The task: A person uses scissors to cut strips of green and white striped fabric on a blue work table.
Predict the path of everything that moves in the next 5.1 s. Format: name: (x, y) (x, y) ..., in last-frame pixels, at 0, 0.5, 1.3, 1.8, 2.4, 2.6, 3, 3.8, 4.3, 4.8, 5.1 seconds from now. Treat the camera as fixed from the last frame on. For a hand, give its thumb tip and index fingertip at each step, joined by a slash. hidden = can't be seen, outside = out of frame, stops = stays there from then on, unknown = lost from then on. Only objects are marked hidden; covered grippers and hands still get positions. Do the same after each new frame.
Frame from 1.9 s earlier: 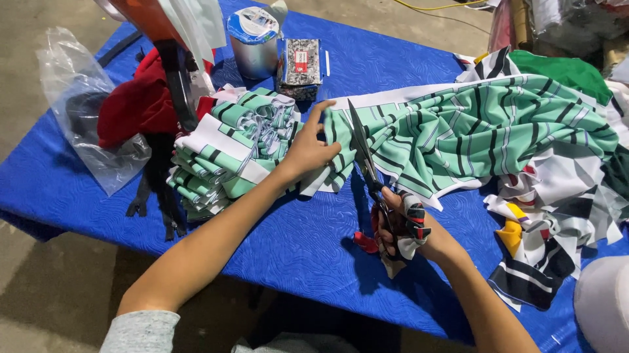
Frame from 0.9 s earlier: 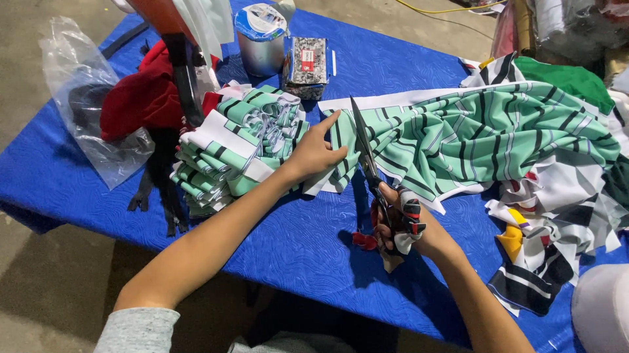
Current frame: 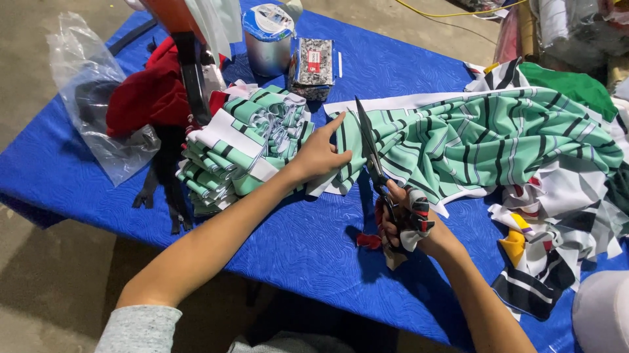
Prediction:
large black scissors with cloth-wrapped handles: (379, 182) (377, 181) (374, 172) (370, 168) (371, 165) (370, 161) (368, 163) (367, 158) (363, 154) (424, 150) (434, 146)
left hand: (349, 158)/(343, 118) (349, 159)/(343, 119) (348, 161)/(342, 119) (347, 162)/(342, 120) (345, 162)/(342, 120) (346, 164)/(343, 120) (345, 163)/(342, 120) (345, 164)/(343, 120) (347, 158)/(343, 119) (349, 137)/(352, 117) (366, 159)/(373, 129)
right hand: (376, 183)/(371, 218) (378, 184)/(373, 218) (374, 178)/(374, 210) (373, 176)/(374, 206) (371, 172)/(374, 200) (366, 166)/(371, 194) (364, 166)/(370, 193) (360, 164)/(369, 189) (362, 154)/(367, 185) (416, 174)/(433, 186) (434, 178)/(451, 170)

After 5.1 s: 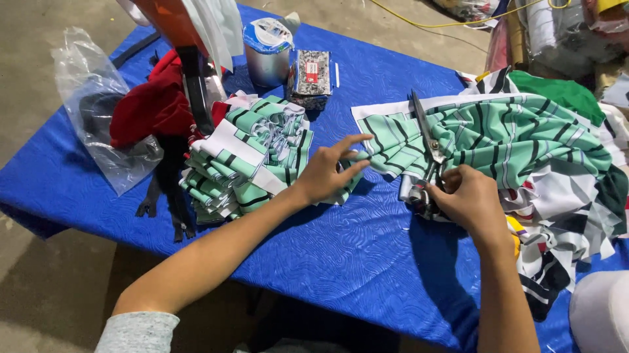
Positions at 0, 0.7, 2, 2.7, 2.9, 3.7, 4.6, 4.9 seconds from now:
large black scissors with cloth-wrapped handles: (431, 153) (448, 156) stops
green and white striped fabric strip: (348, 172) (381, 175) (380, 171) (384, 172) (365, 185) (375, 190) (371, 203) (375, 196)
left hand: (366, 165)/(373, 137) (378, 220)/(363, 209) (381, 166)/(385, 171) (352, 158)/(358, 154) (342, 145)/(352, 149) (377, 201)/(395, 158) (369, 215)/(382, 166) (375, 219)/(378, 172)
right hand: (432, 184)/(448, 175) (444, 156)/(441, 160) (388, 176)/(391, 171) (407, 187)/(417, 170) (380, 204)/(377, 188) (372, 214)/(361, 202) (371, 181)/(375, 182) (349, 128)/(350, 121)

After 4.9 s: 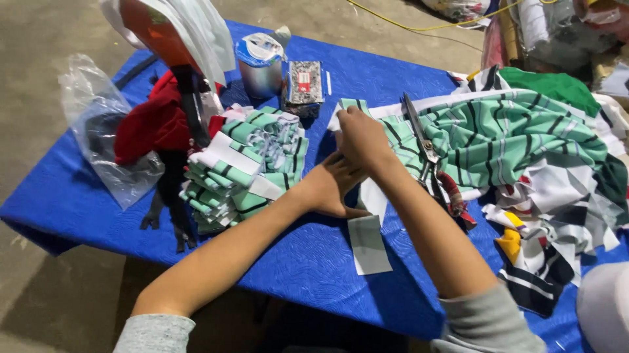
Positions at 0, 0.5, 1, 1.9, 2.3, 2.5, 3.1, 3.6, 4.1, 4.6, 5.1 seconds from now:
green and white striped fabric strip: (371, 198) (372, 182) (371, 182) (367, 184) (368, 185) (369, 184) (372, 171) (359, 181) (349, 181) (352, 174) (353, 168)
left hand: (370, 221)/(371, 174) (366, 217)/(372, 166) (372, 211)/(365, 165) (344, 131)/(334, 119) (335, 131)/(327, 115) (336, 133)/(330, 113) (365, 180)/(365, 162) (355, 176)/(352, 132) (359, 174)/(356, 146) (364, 183)/(358, 166) (356, 199)/(348, 185)
right hand: (341, 133)/(342, 127) (367, 76)/(385, 75) (376, 102)/(375, 111) (347, 128)/(347, 145) (353, 151)/(368, 166) (345, 122)/(350, 114) (383, 89)/(393, 79) (363, 236)/(363, 223) (343, 250)/(338, 214) (357, 221)/(353, 220) (349, 230)/(354, 212)

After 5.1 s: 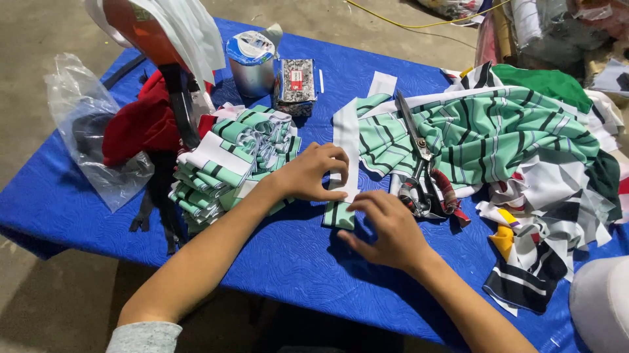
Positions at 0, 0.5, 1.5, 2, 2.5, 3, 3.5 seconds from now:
green and white striped fabric strip: (345, 167) (350, 159) (354, 157) (353, 155) (346, 167) stops
left hand: (348, 198)/(340, 184) (352, 186)/(351, 165) (358, 188)/(352, 177) (353, 180)/(348, 171) (355, 177)/(353, 169) (354, 187)/(343, 184) (354, 173)/(349, 168)
right hand: (341, 230)/(346, 212) (345, 233)/(342, 227) (346, 232)/(344, 226) (343, 227)/(344, 207) (342, 236)/(345, 231) (348, 220)/(351, 201) (346, 221)/(347, 216)

